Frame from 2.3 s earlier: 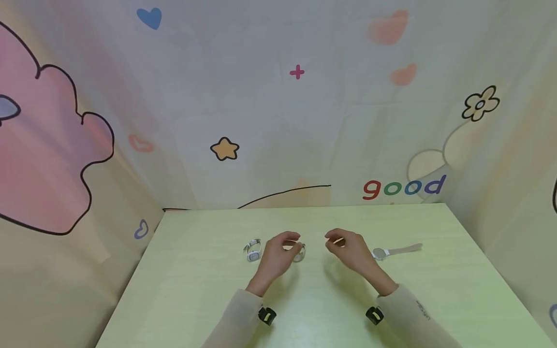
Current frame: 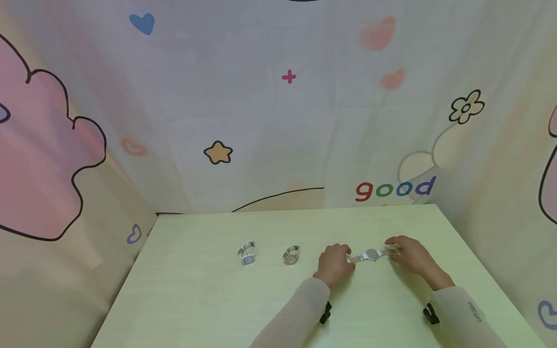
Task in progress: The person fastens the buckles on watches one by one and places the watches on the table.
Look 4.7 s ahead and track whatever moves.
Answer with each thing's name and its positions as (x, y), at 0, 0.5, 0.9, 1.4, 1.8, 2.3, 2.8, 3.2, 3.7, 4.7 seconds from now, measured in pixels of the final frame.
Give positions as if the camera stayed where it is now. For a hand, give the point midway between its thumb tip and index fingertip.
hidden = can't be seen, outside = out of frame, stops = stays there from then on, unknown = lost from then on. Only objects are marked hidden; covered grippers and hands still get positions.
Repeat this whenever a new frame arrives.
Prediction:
white strap watch with round case: (372, 254) (370, 258) (366, 263) (360, 262) (355, 265) (350, 266) (348, 264) (343, 258) (336, 258) (317, 258)
left hand: (350, 253) (346, 260) (344, 263) (341, 260) (339, 255) (338, 254) (339, 249) (337, 242) (324, 230) (313, 227)
right hand: (384, 245) (391, 248) (391, 252) (388, 250) (381, 246) (371, 244) (367, 243) (361, 237) (355, 233) (341, 233)

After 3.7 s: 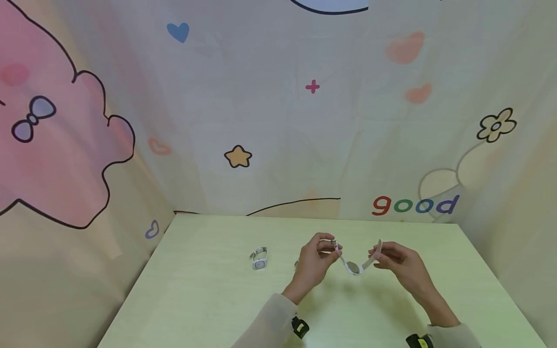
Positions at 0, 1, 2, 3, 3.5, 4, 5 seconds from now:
white strap watch with round case: (353, 268) (340, 268) (335, 267) (323, 263) (321, 262) stops
left hand: (338, 240) (327, 237) (323, 235) stops
right hand: (370, 246) (356, 245) (350, 239) (337, 239) (331, 241) (330, 243) (324, 250)

